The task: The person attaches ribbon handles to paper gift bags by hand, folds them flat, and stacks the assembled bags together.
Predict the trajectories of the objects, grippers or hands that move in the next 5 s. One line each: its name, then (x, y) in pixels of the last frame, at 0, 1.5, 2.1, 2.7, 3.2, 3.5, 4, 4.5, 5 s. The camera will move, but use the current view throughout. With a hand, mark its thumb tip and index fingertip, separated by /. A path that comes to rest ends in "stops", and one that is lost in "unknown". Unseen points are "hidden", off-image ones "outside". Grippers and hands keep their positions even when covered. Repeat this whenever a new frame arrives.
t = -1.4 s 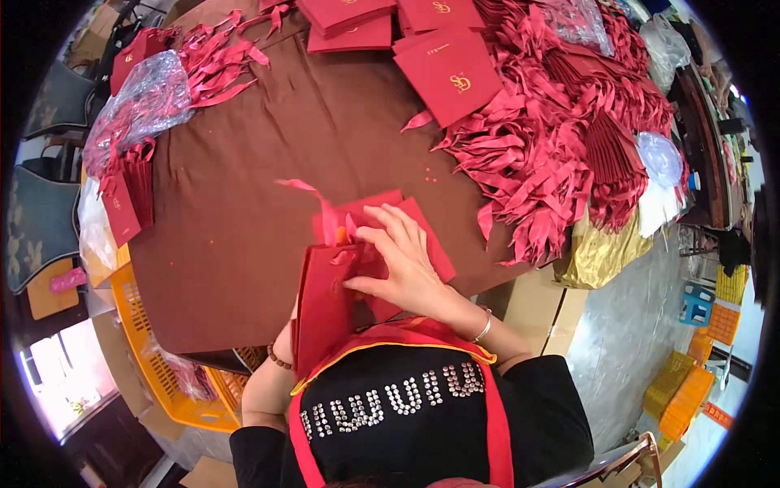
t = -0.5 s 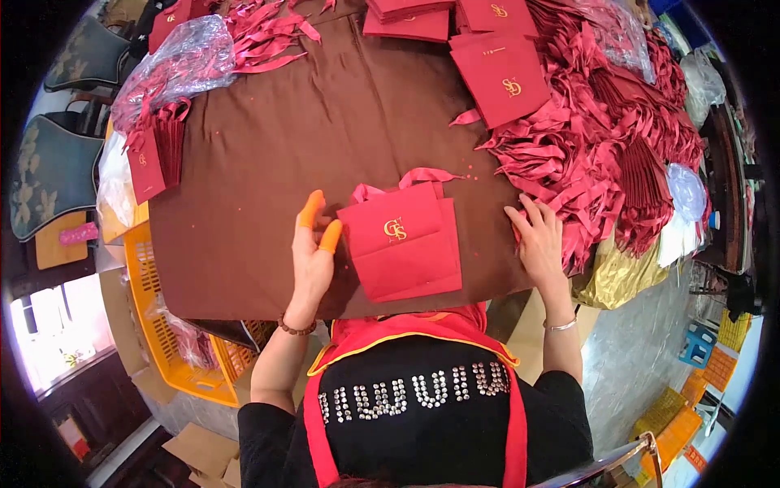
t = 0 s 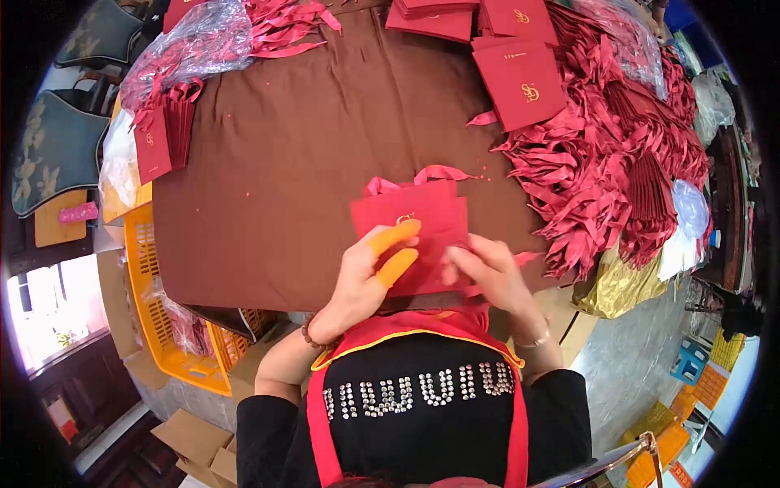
red paper gift bag: (408, 238) (410, 245) (412, 268) (414, 269) (415, 271) (415, 271) (416, 271) (419, 272) (422, 273)
pink-red ribbon handle: (500, 271) (287, 231) (305, 234) (303, 230) (303, 230) (304, 230) (304, 231) (310, 233) (312, 233)
left hand: (409, 254)/(413, 230) (360, 234)/(360, 220) (371, 244)/(370, 233) (377, 251)/(376, 242) (374, 246)/(371, 240) (373, 245)/(371, 240) (376, 246)/(375, 238) (383, 260)/(383, 253) (385, 260)/(387, 253)
right hand: (454, 249)/(446, 263) (409, 224)/(406, 189) (407, 233)/(404, 224) (411, 232)/(399, 228) (408, 238)/(398, 233) (410, 239)/(399, 231) (411, 234)/(398, 228) (411, 240)/(400, 230) (416, 240)/(401, 234)

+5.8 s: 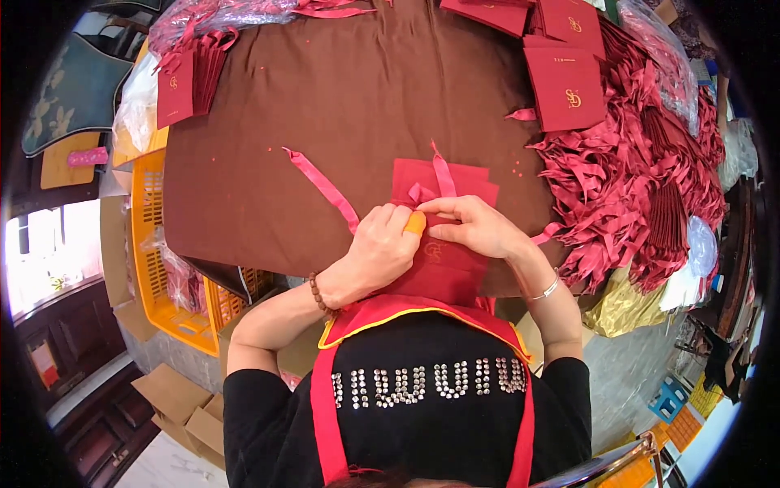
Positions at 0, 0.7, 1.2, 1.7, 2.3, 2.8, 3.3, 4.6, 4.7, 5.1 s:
pink-red ribbon handle: (334, 195) (332, 187) (363, 229) (375, 234) (376, 230) (363, 250) (319, 229) (416, 214) (418, 213) (410, 206)
left hand: (404, 236)/(416, 220) (408, 213)/(409, 209) (403, 231)/(404, 234) (394, 164)/(396, 137) (364, 254)/(369, 225) (337, 297)/(345, 262) (273, 269)/(279, 248) (423, 218)/(428, 197) (424, 216)/(426, 200) (439, 222)/(449, 208)
right hand: (434, 231)/(417, 209) (427, 236)/(428, 221) (425, 253)/(423, 236) (427, 239)/(426, 217) (429, 231)/(433, 210) (427, 225)/(432, 209) (429, 226)/(433, 203) (463, 252)/(467, 239) (462, 252)/(467, 237) (471, 236)/(473, 225)

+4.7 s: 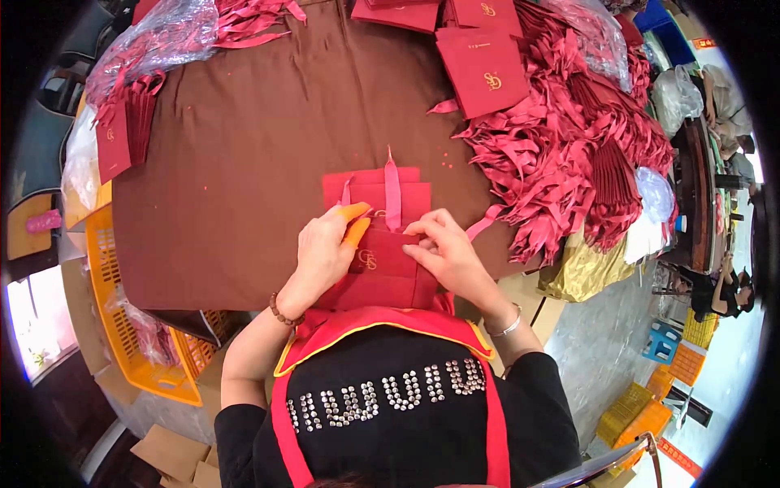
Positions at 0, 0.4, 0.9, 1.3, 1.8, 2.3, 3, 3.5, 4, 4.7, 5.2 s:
red paper gift bag: (378, 266) (393, 257) (371, 257) (365, 246) (363, 248) (373, 244) (374, 249) (374, 258) (380, 265) (382, 265) (369, 267)
pink-red ribbon handle: (356, 222) (348, 216) (338, 209) (315, 221) (322, 239) (341, 216) (329, 207) hidden hidden hidden (348, 276)
left hand: (363, 224)/(363, 208) (379, 226)/(386, 211) (327, 213)/(329, 193) (315, 205)/(319, 187) (317, 225)/(310, 200) (360, 244)/(364, 229) (368, 229)/(370, 215) (369, 233)/(372, 221) (373, 235)/(377, 228) (380, 242)/(382, 227) (382, 229)/(382, 218)
right hand: (407, 251)/(409, 235) (414, 234)/(415, 223) (399, 243)/(403, 226) (389, 223)/(391, 204) (396, 222)/(404, 205) (404, 229)/(415, 208) (403, 221)/(399, 223) (405, 227)/(401, 227) (403, 234)/(400, 229) (403, 236)/(397, 231) (401, 244)/(402, 234)

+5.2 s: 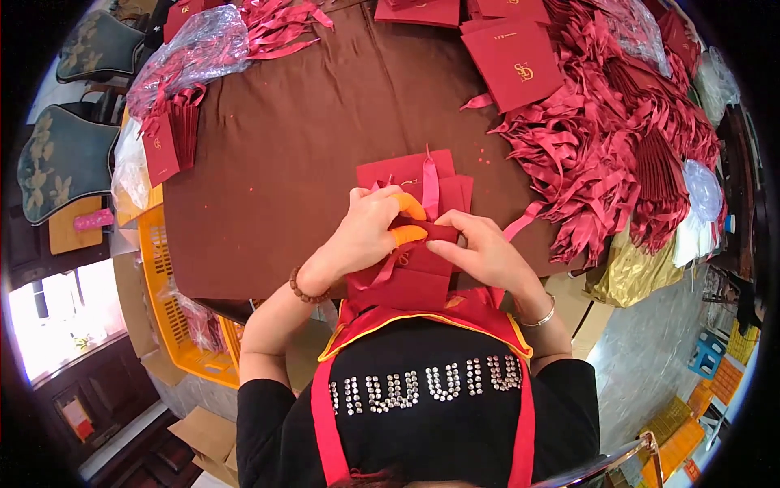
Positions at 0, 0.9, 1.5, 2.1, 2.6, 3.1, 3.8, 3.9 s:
red paper gift bag: (402, 266) (399, 267) (396, 261) (393, 265) (390, 262) (406, 206) (237, 175) (210, 168)
pink-red ribbon handle: (380, 274) (368, 279) (382, 268) (381, 270) (392, 235) (438, 170) (248, 139) (218, 133)
left hand: (415, 230)/(416, 218) (421, 228)/(416, 236) (377, 157)/(377, 166) (393, 198)/(406, 183) (409, 141)/(407, 149) (336, 170)/(346, 148) (213, 211)/(202, 180) (196, 206)/(184, 176)
right hand: (433, 245)/(436, 234) (424, 250)/(439, 238) (429, 250)/(435, 237) (423, 250)/(430, 233) (422, 256)/(430, 237) (454, 206)/(463, 187) (427, 190)/(429, 173) (432, 191)/(434, 175)

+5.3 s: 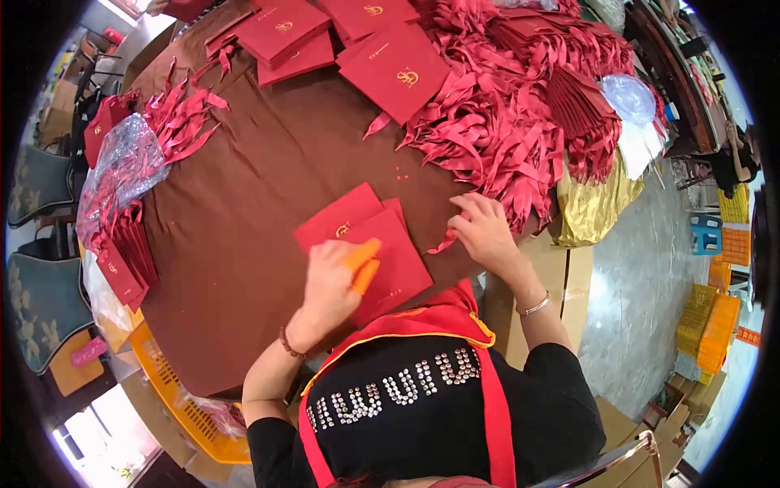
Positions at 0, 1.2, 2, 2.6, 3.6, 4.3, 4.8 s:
red paper gift bag: (380, 266) (380, 266) (380, 266) (376, 282) (393, 273) (394, 279) (381, 293)
pink-red ribbon handle: (445, 242) (295, 268) (310, 310) (324, 310) (295, 303) (298, 298) (333, 320)
left hand: (372, 266)/(376, 246) (245, 309)/(232, 260) (294, 277)/(301, 261) (329, 283)/(332, 273) (351, 275)/(347, 269) (359, 282)/(354, 270) (343, 277)/(335, 258)
right hand: (460, 230)/(455, 218) (360, 289)/(362, 274) (361, 253)/(349, 232) (365, 261)/(368, 253) (367, 251)/(362, 249) (367, 263)/(359, 254) (366, 274)/(366, 262)

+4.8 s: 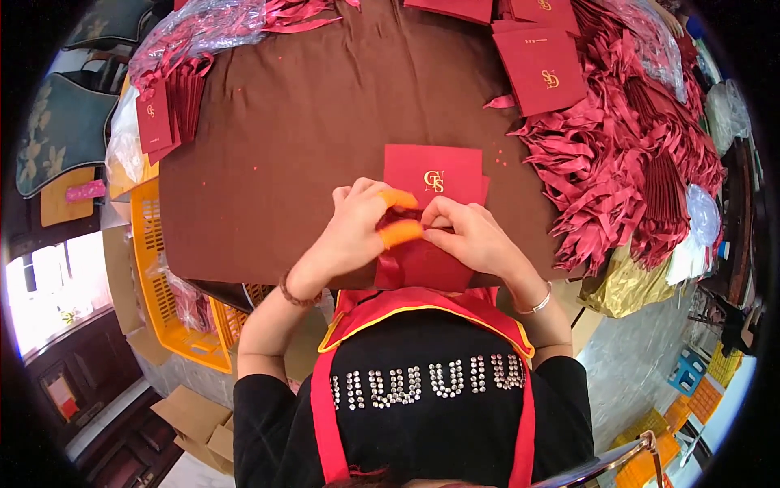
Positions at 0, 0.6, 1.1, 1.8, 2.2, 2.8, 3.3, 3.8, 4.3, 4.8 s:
red paper gift bag: (427, 259) (411, 258) (415, 257) (413, 260) (417, 241) (397, 226) (398, 231) (403, 228) (384, 249) (388, 240)
pink-red ribbon handle: (388, 266) (364, 251) (365, 246) (380, 248) (385, 211) (393, 222) (343, 232) (360, 226) (337, 247) (305, 249)
left hand: (402, 225)/(405, 202) (401, 238)/(407, 238) (415, 224)/(419, 223) (420, 188)/(428, 190) (382, 234)/(376, 178) (406, 282)/(421, 227) (300, 249)/(311, 218) (341, 216)/(347, 207) (313, 281)/(327, 209) (219, 239)/(220, 153)
right hand: (427, 234)/(431, 222) (421, 251)/(425, 240) (428, 243)/(423, 230) (423, 246)/(419, 234) (428, 208)/(426, 196) (422, 190)/(409, 172) (405, 238)/(397, 226) (443, 212)/(451, 183) (416, 233)/(420, 214) (429, 221)/(430, 213)

